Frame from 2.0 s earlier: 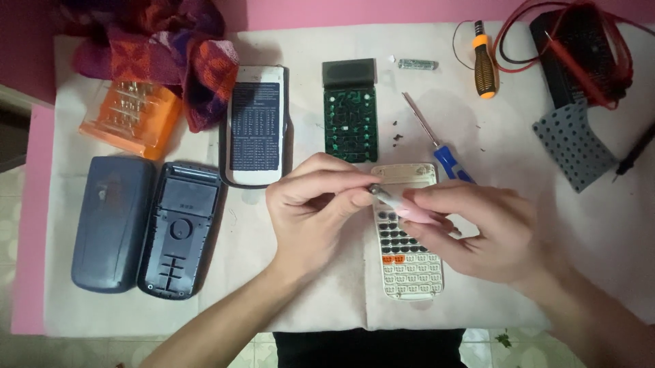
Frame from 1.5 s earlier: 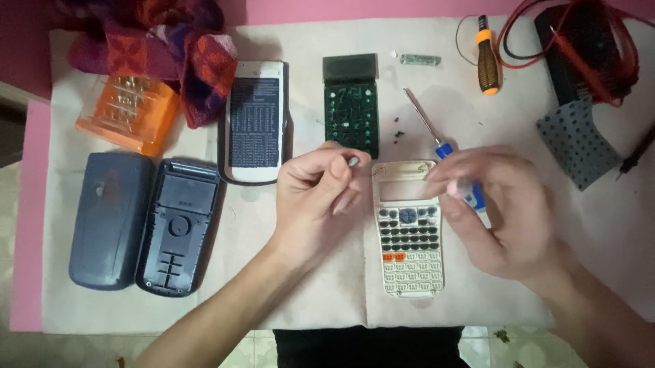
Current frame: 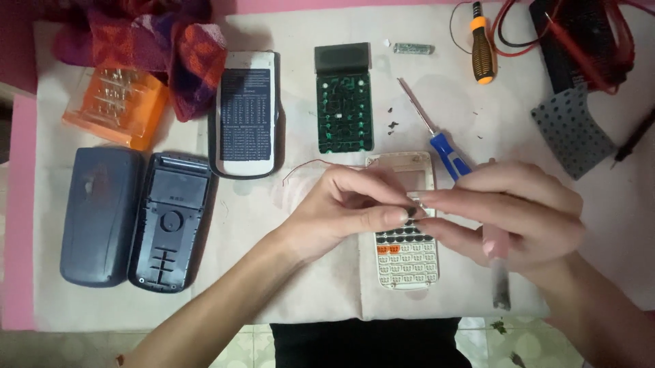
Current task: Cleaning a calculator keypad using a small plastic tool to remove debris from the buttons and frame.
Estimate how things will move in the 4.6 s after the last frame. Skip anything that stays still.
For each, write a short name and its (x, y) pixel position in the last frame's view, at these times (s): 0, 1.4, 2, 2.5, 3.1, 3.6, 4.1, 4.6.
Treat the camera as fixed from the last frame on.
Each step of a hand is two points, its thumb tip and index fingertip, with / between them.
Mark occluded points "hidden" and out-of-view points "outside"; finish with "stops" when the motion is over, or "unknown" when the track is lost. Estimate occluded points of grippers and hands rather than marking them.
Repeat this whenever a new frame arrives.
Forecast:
pink-handled scraper tool: (495, 243) (476, 229) (467, 234) (504, 187) (473, 125) (478, 215) (473, 229) (468, 233)
blue-handled screwdriver: (437, 138) (437, 138) (437, 138) (437, 138) (424, 89) stops
small black calculator button: (409, 214) (428, 213) stops
left hand: (402, 218)/(412, 208) (377, 160)/(387, 157) (381, 166)/(392, 161) (376, 171)/(383, 157) (370, 175)/(384, 158) (376, 174)/(382, 166) (385, 171)/(385, 160) (384, 174)/(380, 166)
right hand: (415, 214)/(433, 190) (434, 230)/(433, 211) (440, 226)/(430, 213) (450, 187)/(467, 156) (446, 121)/(453, 102) (439, 194)/(434, 204) (437, 213)/(441, 225) (438, 223)/(429, 222)

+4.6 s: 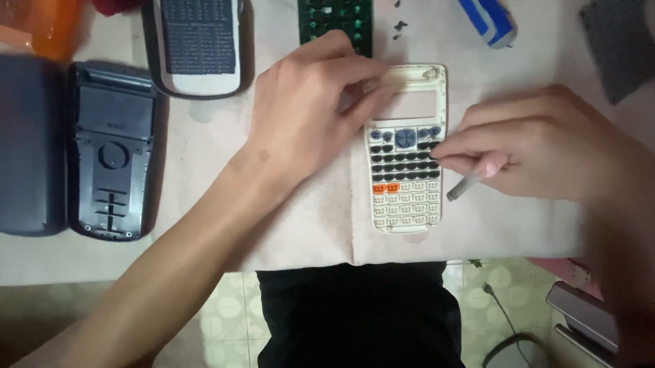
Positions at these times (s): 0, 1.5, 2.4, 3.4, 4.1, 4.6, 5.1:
pink-handled scraper tool: (490, 165) (591, 111) (496, 90) (468, 105) (447, 137) (429, 131) (428, 128)
small black calculator button: (434, 155) (528, 170) (423, 97) (394, 59) (406, 78) (398, 59) (383, 47)
left hand: (391, 87)/(386, 76) (468, 205)/(484, 147) (427, 115)/(420, 88) (400, 75)/(402, 45) (412, 97)/(402, 76) (396, 65)/(402, 77) (372, 42)/(400, 46)
right hand: (452, 153)/(441, 152) (544, 165)/(516, 169) (512, 78)/(436, 105) (474, 110)/(421, 88) (455, 143)/(434, 158) (438, 135)/(413, 147) (425, 125)/(415, 148)

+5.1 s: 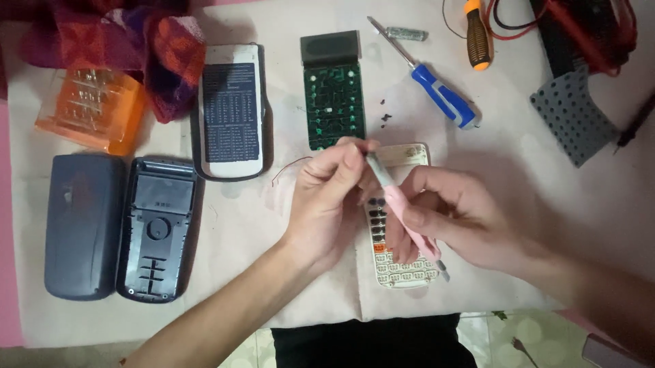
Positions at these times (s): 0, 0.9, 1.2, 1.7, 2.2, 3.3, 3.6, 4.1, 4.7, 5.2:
pink-handled scraper tool: (403, 210) (511, 205) (505, 222) (510, 221) (495, 228) (489, 223) (492, 220) (463, 219) (475, 224) (467, 228)
small black calculator button: (365, 152) (403, 190) (428, 212) (433, 202) (426, 203) (424, 199) (423, 200) (422, 215) stops
left hand: (355, 154)/(377, 152) (397, 194)/(397, 181) (425, 214)/(434, 207) (413, 197)/(415, 227) (412, 202)/(416, 193) (412, 202)/(418, 193) (413, 195)/(416, 199) (383, 162)/(395, 176) stops
right hand: (399, 209)/(397, 223) (429, 219)/(451, 181) (452, 217)/(440, 191) (473, 207)/(442, 188) (446, 208)/(437, 191) (423, 194)/(430, 187) (427, 195)/(433, 193) (447, 213)/(433, 217) (461, 213)/(441, 220) (439, 218)/(434, 226)

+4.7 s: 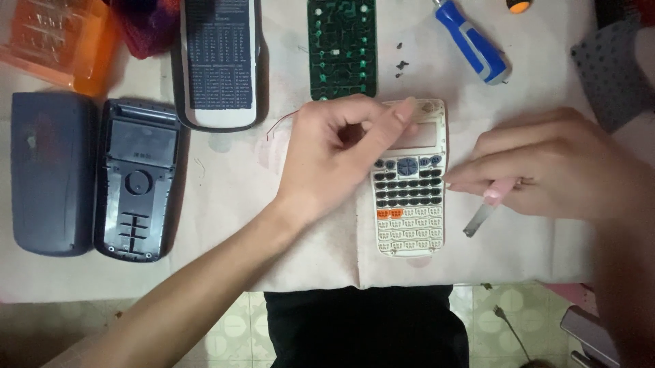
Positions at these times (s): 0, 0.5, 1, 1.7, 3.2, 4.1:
pink-handled scraper tool: (497, 192) (489, 196) (464, 199) (458, 195) (491, 200) (486, 116)
small black calculator button: (425, 183) (425, 183) hidden hidden (435, 191) (409, 100)
left hand: (411, 114)/(416, 136) (411, 114)/(415, 137) (409, 117)/(414, 141) (408, 113)/(415, 138) (419, 141)/(431, 149) (397, 102)/(422, 106)
right hand: (481, 179)/(459, 187) (457, 184)/(452, 193) (459, 171)/(435, 188) (442, 183)/(436, 177) (441, 196)/(439, 191) (504, 109)/(419, 89)

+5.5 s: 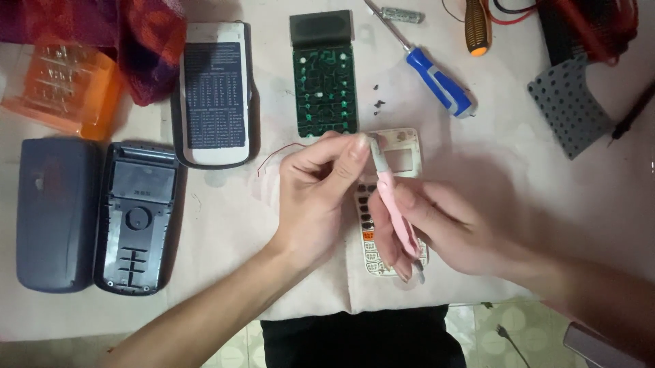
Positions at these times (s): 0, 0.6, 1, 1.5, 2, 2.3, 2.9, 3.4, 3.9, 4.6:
pink-handled scraper tool: (394, 206) (392, 209) (444, 169) (506, 210) (499, 251) (501, 242) (469, 224) (446, 212) (449, 218) (427, 225)
small black calculator button: (368, 141) (367, 138) (343, 122) (398, 175) (421, 218) (420, 203) (405, 198) (400, 203) stops
left hand: (363, 145)/(376, 148) (361, 141)/(372, 142) (330, 124)/(367, 125) (387, 174)/(413, 174) (415, 219)/(421, 213) (413, 207)/(416, 199) (398, 182)/(407, 173) (361, 135)/(379, 145) stops
right hand: (389, 188)/(381, 249) (387, 183)/(390, 266) (460, 171)/(427, 203) (421, 202)/(436, 169) (456, 238)/(430, 198) (465, 225)/(433, 189) (427, 183)/(411, 187) (425, 190)/(413, 208) (420, 204)/(415, 212) (409, 199)/(405, 216)

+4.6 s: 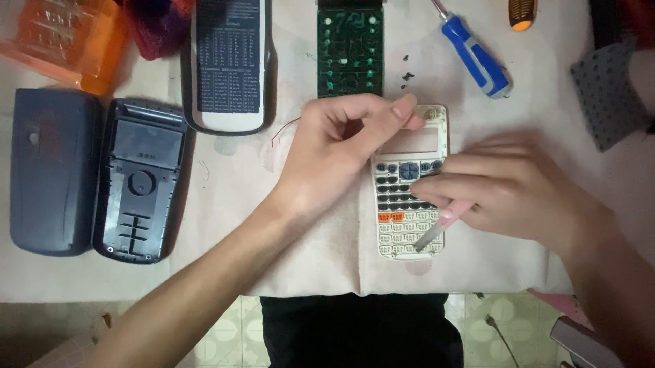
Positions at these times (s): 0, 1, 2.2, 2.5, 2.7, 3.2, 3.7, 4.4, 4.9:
pink-handled scraper tool: (454, 212) (447, 199) (438, 204) (440, 202) (466, 194) (490, 192) (503, 102) (483, 152) (465, 163)
small black calculator button: hidden hidden hidden (416, 187) (427, 186) (446, 166) (427, 126) (428, 141) (430, 161)
left hand: (407, 105)/(423, 124) (417, 112)/(431, 133) (414, 110)/(429, 129) (417, 110)/(430, 129) (418, 123)/(431, 126) (442, 172)/(458, 168) (427, 149)/(441, 110) (434, 161)/(428, 127) (445, 172)/(433, 154)
right hand: (436, 183)/(432, 201) (428, 189)/(428, 189) (422, 197)/(430, 194) (429, 179)/(432, 189) (446, 187)/(440, 187) (467, 162)/(462, 173) (486, 122)/(458, 90) (485, 143)/(438, 179) (455, 163)/(485, 175)

